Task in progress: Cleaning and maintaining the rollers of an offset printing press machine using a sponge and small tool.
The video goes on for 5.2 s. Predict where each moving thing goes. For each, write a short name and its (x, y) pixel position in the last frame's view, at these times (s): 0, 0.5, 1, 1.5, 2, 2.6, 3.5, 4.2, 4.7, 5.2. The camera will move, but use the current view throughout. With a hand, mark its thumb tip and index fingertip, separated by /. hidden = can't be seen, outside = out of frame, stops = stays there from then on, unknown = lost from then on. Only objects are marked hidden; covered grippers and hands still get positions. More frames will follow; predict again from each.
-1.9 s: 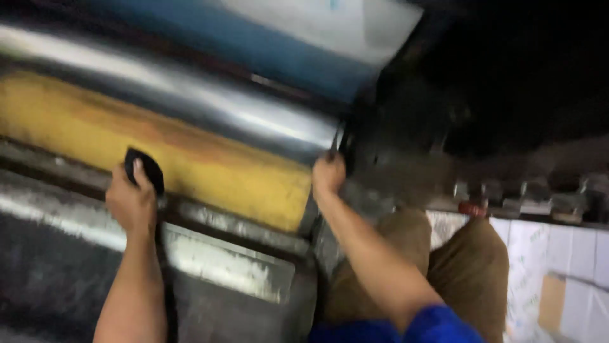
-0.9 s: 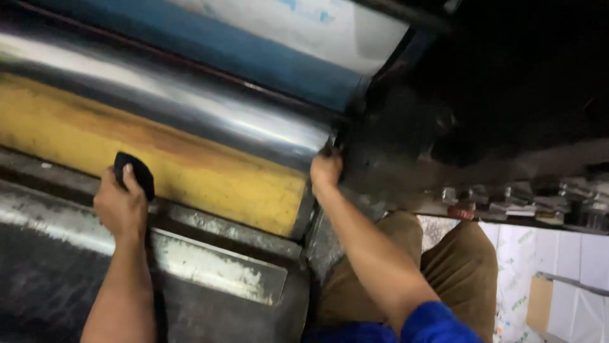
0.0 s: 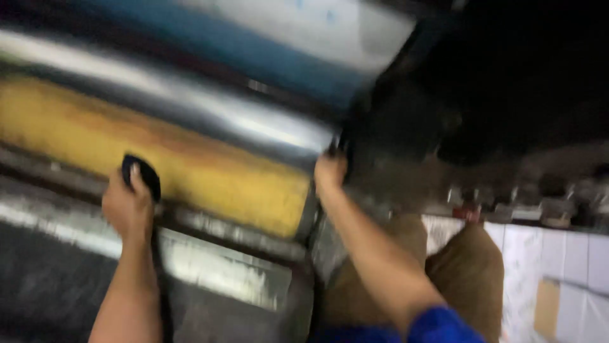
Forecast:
small metal scraper blade: (334, 148) (326, 152) (320, 144) (330, 142) (327, 159) (325, 171) (327, 173) (325, 173) (324, 178) (324, 171)
right hand: (328, 154)/(327, 157) (324, 152)/(325, 156) (323, 141)/(322, 142) (327, 146)/(328, 147) (325, 166)/(324, 169) (322, 173)/(323, 176) (322, 178)/(327, 179) (319, 179)/(324, 180) stops

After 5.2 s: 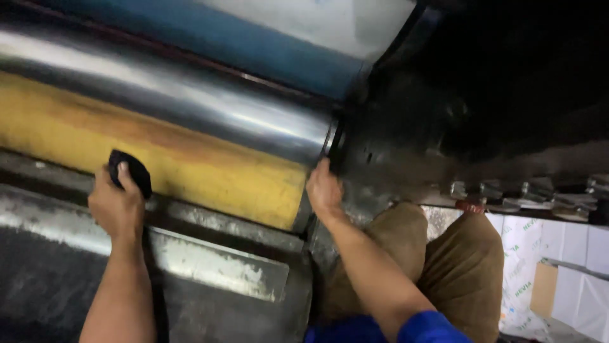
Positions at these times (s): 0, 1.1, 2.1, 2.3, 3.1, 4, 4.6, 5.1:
small metal scraper blade: (323, 160) (314, 163) (321, 157) (317, 158) (324, 154) (326, 147) (330, 140) (329, 140)
right hand: (315, 170)/(322, 166) (316, 161)/(316, 167) (319, 157)/(318, 163) (318, 158)/(318, 162) (319, 157)/(319, 161) (323, 143)/(321, 145) (324, 149)/(322, 147) (324, 148)/(326, 149)

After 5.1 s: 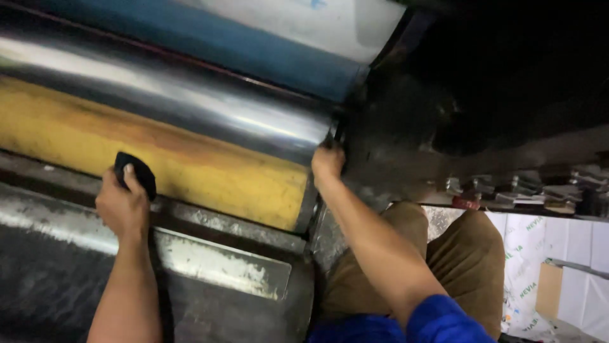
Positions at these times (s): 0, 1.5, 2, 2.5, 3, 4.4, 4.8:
black sponge: (136, 173) (138, 178) (140, 181) (142, 172) (139, 182) (315, 161) (278, 144)
small metal scraper blade: (329, 141) (329, 151) (329, 152) (322, 168) (323, 172) (406, 249) (405, 243)
left hand: (131, 169)/(120, 170) (130, 165)/(123, 174) (132, 169)/(122, 172) (130, 165)/(122, 166) (128, 164)/(119, 171) (330, 182)/(339, 165) (278, 151)/(273, 138)
right hand: (324, 149)/(327, 150) (324, 147)/(326, 147) (323, 155)/(324, 155) (319, 168)/(319, 171) (320, 163)/(320, 162) (402, 247)/(404, 246) (403, 247)/(405, 245)

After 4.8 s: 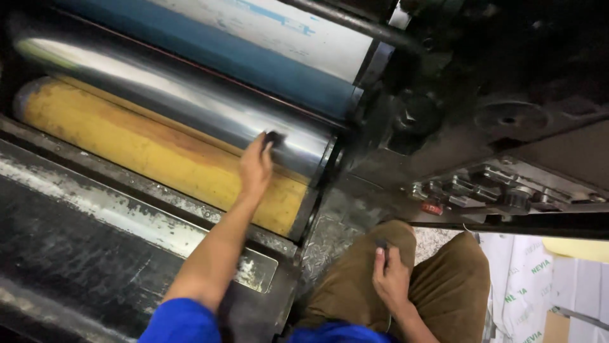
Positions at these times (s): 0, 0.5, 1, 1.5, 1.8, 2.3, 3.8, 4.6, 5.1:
black sponge: (273, 141) (194, 154) (117, 167) (125, 163) (124, 164) (126, 167) (123, 163) (124, 168) (125, 172)
small metal scraper blade: (383, 248) (359, 236) (311, 174) (313, 167) (311, 170) (315, 165) (313, 167) (311, 175) (314, 168)
left hand: (272, 146)/(269, 136) (286, 184)/(292, 175) (116, 163)/(111, 165) (119, 163)/(116, 168) (118, 163)/(115, 167) (120, 166)/(115, 175) (119, 161)/(116, 170) (119, 163)/(113, 172) (122, 166)/(114, 173)
right hand: (379, 251)/(382, 250) (354, 238)/(360, 230) (307, 181)/(315, 176) (308, 180)/(316, 167) (306, 183)/(310, 169) (305, 184)/(313, 166) (306, 175)/(312, 167) (308, 172)/(308, 175) (313, 171)/(312, 176)

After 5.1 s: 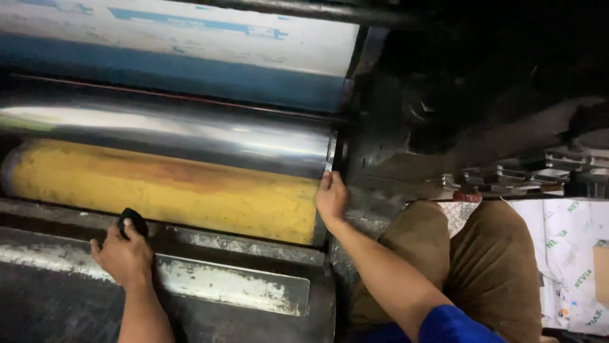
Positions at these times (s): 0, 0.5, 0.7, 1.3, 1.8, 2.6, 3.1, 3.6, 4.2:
right hand: (329, 173)/(328, 177) (328, 174)/(328, 182) (329, 174)/(326, 176) (329, 172)/(328, 177) (328, 171)/(327, 174) (327, 171)/(326, 175) (328, 163)/(327, 168) (325, 159)/(327, 162) (326, 162)/(328, 162)

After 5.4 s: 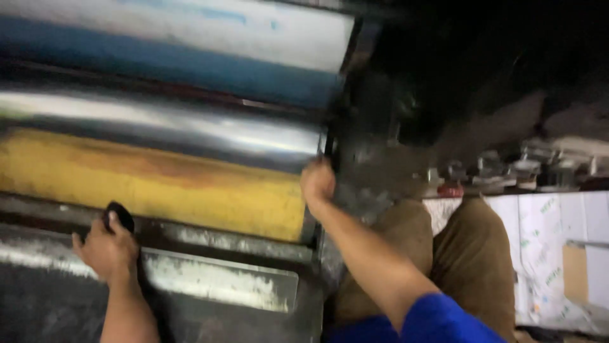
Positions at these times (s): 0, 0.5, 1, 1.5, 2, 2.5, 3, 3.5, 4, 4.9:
small metal scraper blade: (320, 155) (319, 157) (321, 152) (322, 159) (322, 154) (322, 144) (315, 161) (319, 160) (322, 142) (317, 174)

